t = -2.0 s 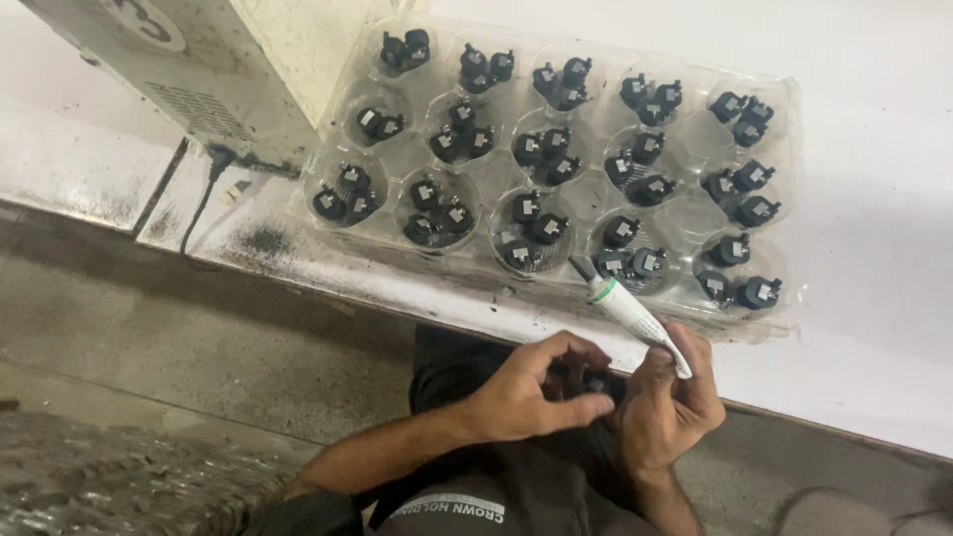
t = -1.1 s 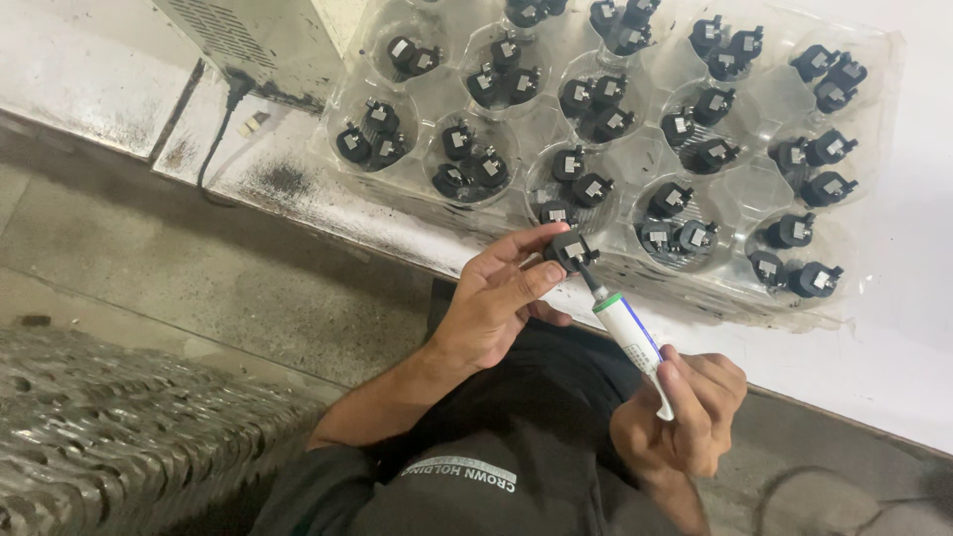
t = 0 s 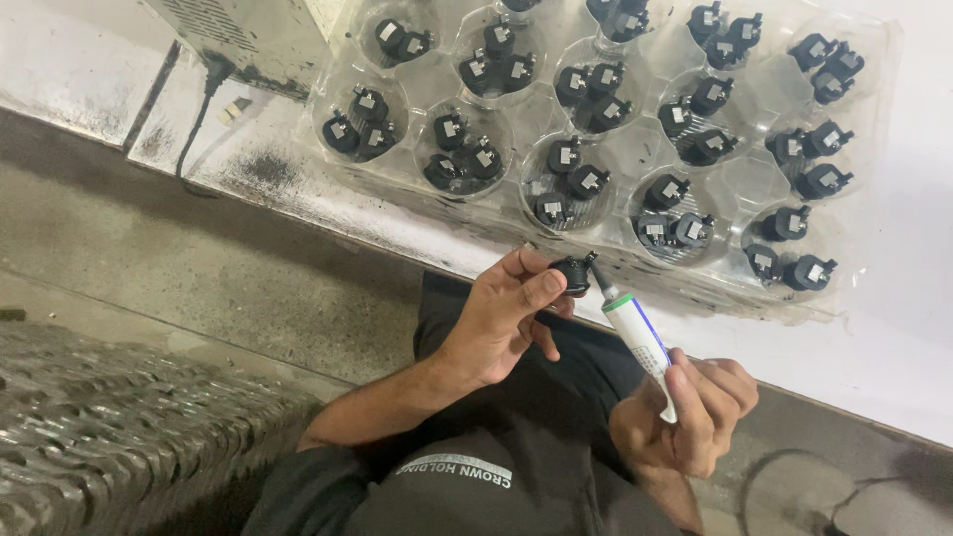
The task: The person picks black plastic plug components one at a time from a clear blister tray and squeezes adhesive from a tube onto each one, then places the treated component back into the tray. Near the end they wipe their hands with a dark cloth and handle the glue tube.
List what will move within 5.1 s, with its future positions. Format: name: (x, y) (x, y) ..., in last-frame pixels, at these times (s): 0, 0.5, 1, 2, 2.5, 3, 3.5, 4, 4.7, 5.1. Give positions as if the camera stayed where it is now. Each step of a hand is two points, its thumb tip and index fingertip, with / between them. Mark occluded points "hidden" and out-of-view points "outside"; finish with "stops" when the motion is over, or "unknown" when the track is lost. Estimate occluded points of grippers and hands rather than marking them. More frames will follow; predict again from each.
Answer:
white glue tube with green collar: (636, 333) (632, 324) (633, 330) (730, 327) (789, 311) (725, 321) (634, 333) (627, 323) (626, 326) (642, 327)
black plastic plug component: (570, 274) (569, 268) (566, 272) outside (428, 9) stops
black plastic plug component: (390, 34) (390, 34) (390, 34) hidden hidden (495, 189) (575, 244) (571, 245) (569, 247) (570, 257)
left hand: (552, 278)/(554, 274) (548, 272)/(548, 270) (546, 271)/(549, 277) (417, 12)/(411, 14) (388, 23)/outside (472, 211)/(488, 164) (551, 266)/(569, 221) (547, 265)/(567, 221) (547, 264)/(565, 226) (545, 262)/(550, 254)
right hand: (668, 368)/(675, 368) (668, 360)/(671, 356) (667, 363)/(675, 361) (763, 369)/(778, 346) (807, 340)/(806, 312) (743, 348)/(760, 322) (658, 361)/(674, 360) (651, 352)/(662, 348) (651, 358)/(661, 353) (664, 349)/(676, 360)

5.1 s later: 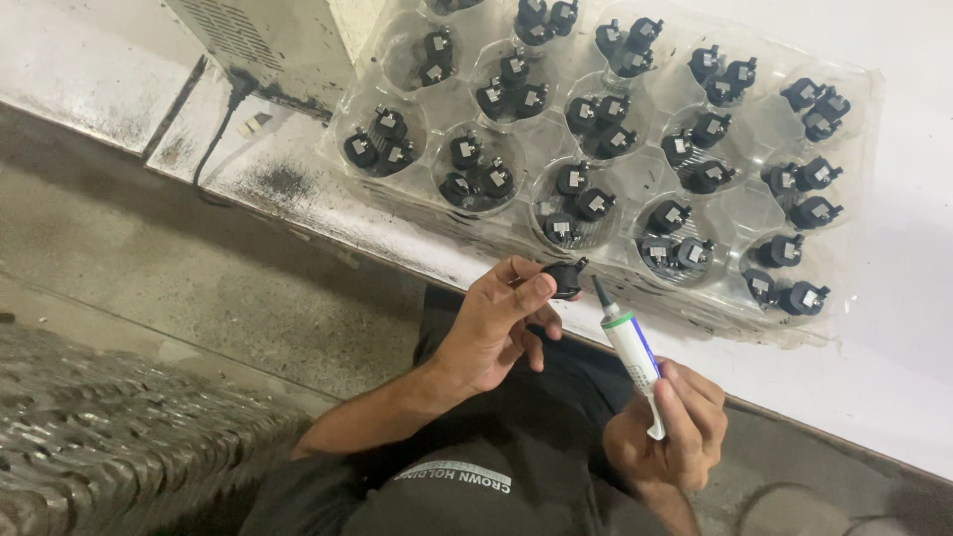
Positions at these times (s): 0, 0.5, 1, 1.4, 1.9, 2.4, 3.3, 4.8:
white glue tube with green collar: (631, 350) (626, 344) (623, 345) (627, 353) (697, 345) (787, 324) (745, 339) (631, 353)
black plastic plug component: (563, 278) (567, 284) (569, 286) (572, 287) (407, 77) hidden hidden (399, 71)
black plastic plug component: (435, 70) (435, 70) (435, 70) (435, 70) (435, 70) (435, 70) (466, 107) (582, 274)
left hand: (539, 282)/(544, 276) (545, 290)/(547, 282) (545, 289)/(552, 284) (543, 284)/(548, 298) (426, 76)/(411, 59) (395, 65)/(394, 58) (449, 112)/(446, 96) (557, 294)/(572, 251)
right hand: (652, 373)/(664, 383) (645, 375)/(653, 374) (647, 375)/(652, 374) (656, 382)/(659, 379) (713, 374)/(728, 368) (808, 361)/(797, 343) (762, 368)/(770, 335) (662, 388)/(671, 381)

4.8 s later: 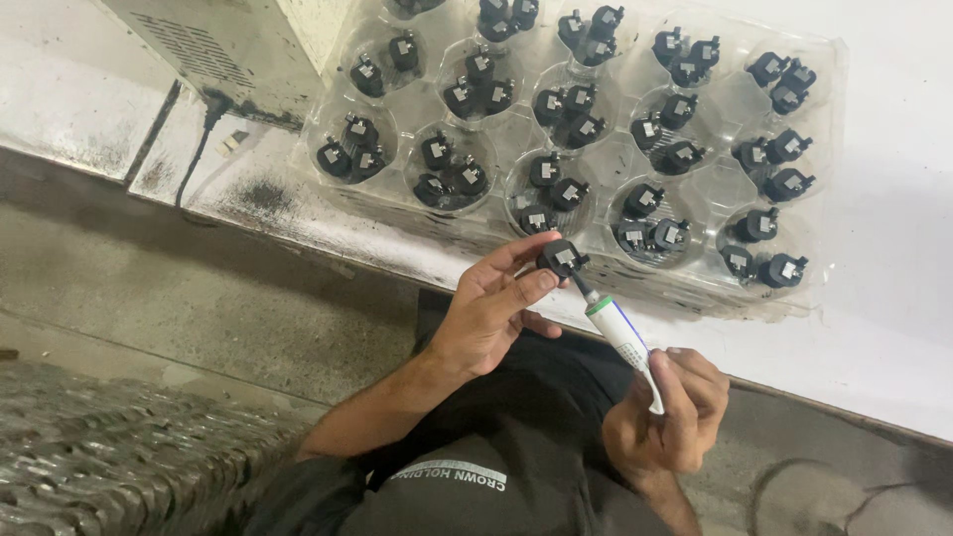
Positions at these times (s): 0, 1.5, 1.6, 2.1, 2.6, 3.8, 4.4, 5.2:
white glue tube with green collar: (619, 332) (628, 334) (623, 331) (616, 326) (610, 329) (655, 317) (757, 321) (749, 364)
black plastic plug component: (561, 259) (559, 280) (558, 281) (555, 279) (549, 279) (387, 63) (389, 77) (389, 77)
black plastic plug component: outside outside outside outside outside outside (484, 85) (607, 372)
left hand: (542, 281)/(554, 238) (538, 285)/(539, 279) (539, 286)/(540, 280) (537, 285)/(538, 279) (531, 282)/(531, 286) (387, 71)/(396, 69) outside (588, 366)/(621, 347)
right hand: (653, 364)/(659, 355) (656, 367)/(664, 359) (651, 364)/(660, 355) (645, 359)/(652, 352) (641, 361)/(647, 354) (684, 350)/(698, 340) (766, 347)/(781, 327) (760, 404)/(783, 372)

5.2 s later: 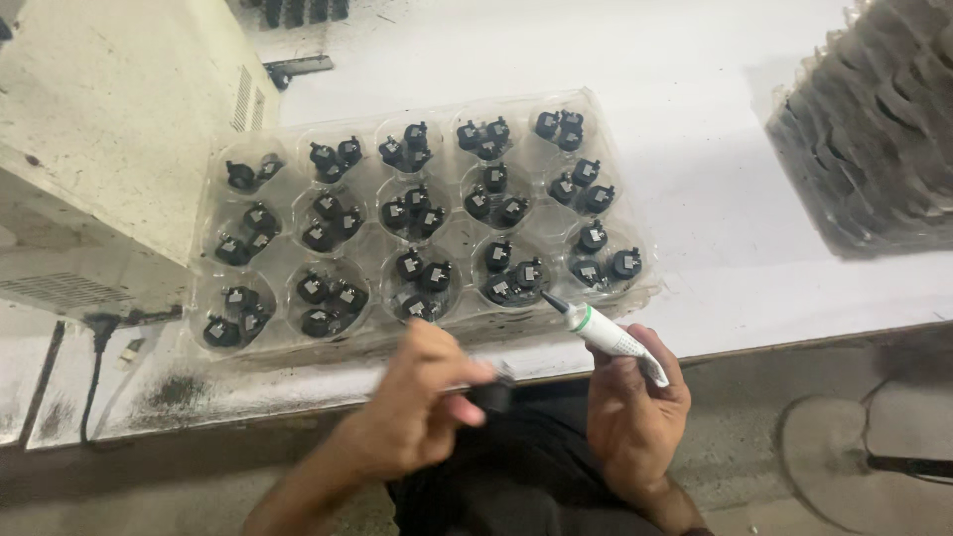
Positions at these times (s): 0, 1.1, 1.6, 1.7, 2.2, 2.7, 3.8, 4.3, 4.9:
white glue tube with green collar: (610, 335) (552, 381) (513, 371) (512, 371) (517, 375) (529, 377) (518, 379) (572, 347) (622, 307)
black plastic plug component: (490, 392) (448, 329) (434, 326) (433, 327) (431, 328) (446, 344) (441, 349) (290, 200) hidden
left hand: (476, 395)/(478, 368) (440, 354)/(447, 315) (435, 351)/(435, 309) (434, 352)/(434, 310) (435, 353)/(433, 312) (438, 355)/(443, 343) (431, 355)/(443, 356) (303, 206)/(288, 190) (255, 142)/(246, 148)
right hand: (631, 362)/(635, 330) (573, 398)/(587, 382) (540, 391)/(538, 378) (544, 389)/(535, 376) (549, 394)/(542, 381) (552, 394)/(554, 386) (544, 393)/(543, 385) (594, 365)/(599, 347) (642, 322)/(631, 295)

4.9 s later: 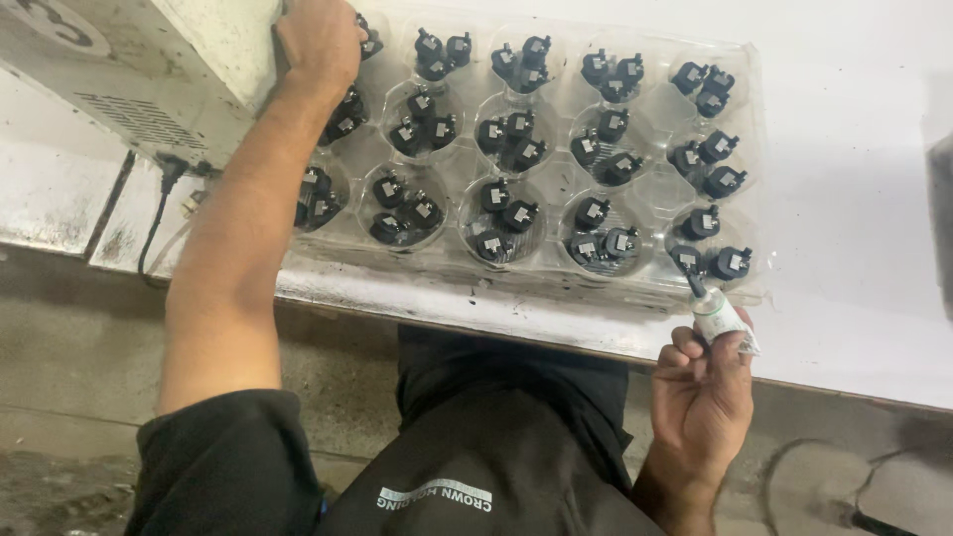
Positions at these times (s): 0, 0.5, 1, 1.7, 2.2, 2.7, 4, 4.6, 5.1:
white glue tube with green collar: (719, 317) (705, 327) (698, 329) (686, 324) (621, 341) (600, 342) (571, 346) (585, 345) (705, 329)
black plastic plug component: (368, 43) hidden hidden hidden (587, 386) (510, 286) (502, 285) (516, 296) (518, 301)
left hand: (364, 14)/(352, 18) (380, 45)/(382, 37) (363, 70)/(374, 50) (423, 86)/(408, 79) (598, 402)/(594, 385) (497, 309)/(506, 273) (490, 308)/(497, 265) (499, 308)/(506, 287) (504, 310)/(504, 303)
right hand: (739, 341)/(734, 307) (727, 341)/(722, 309) (722, 345)/(717, 314) (704, 350)/(702, 316) (640, 371)/(655, 349) (626, 367)/(642, 348) (601, 369)/(605, 356) (616, 368)/(623, 358) (730, 356)/(739, 334)

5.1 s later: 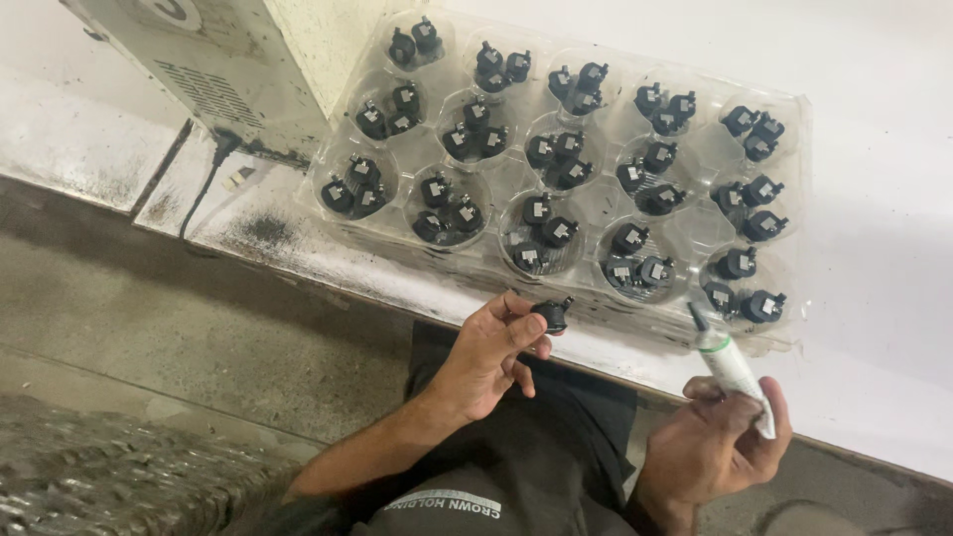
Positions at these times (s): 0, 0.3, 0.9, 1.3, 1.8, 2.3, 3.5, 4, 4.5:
white glue tube with green collar: (731, 369) (776, 356) (734, 352) (716, 357) (713, 360) (678, 365) (599, 365) stops
right hand: (754, 399)/(765, 379) (800, 387)/(794, 354) (758, 376)/(757, 346) (742, 381)/(744, 355) (736, 383)/(738, 355) (700, 395)/(706, 371) (614, 391)/(624, 384) stops

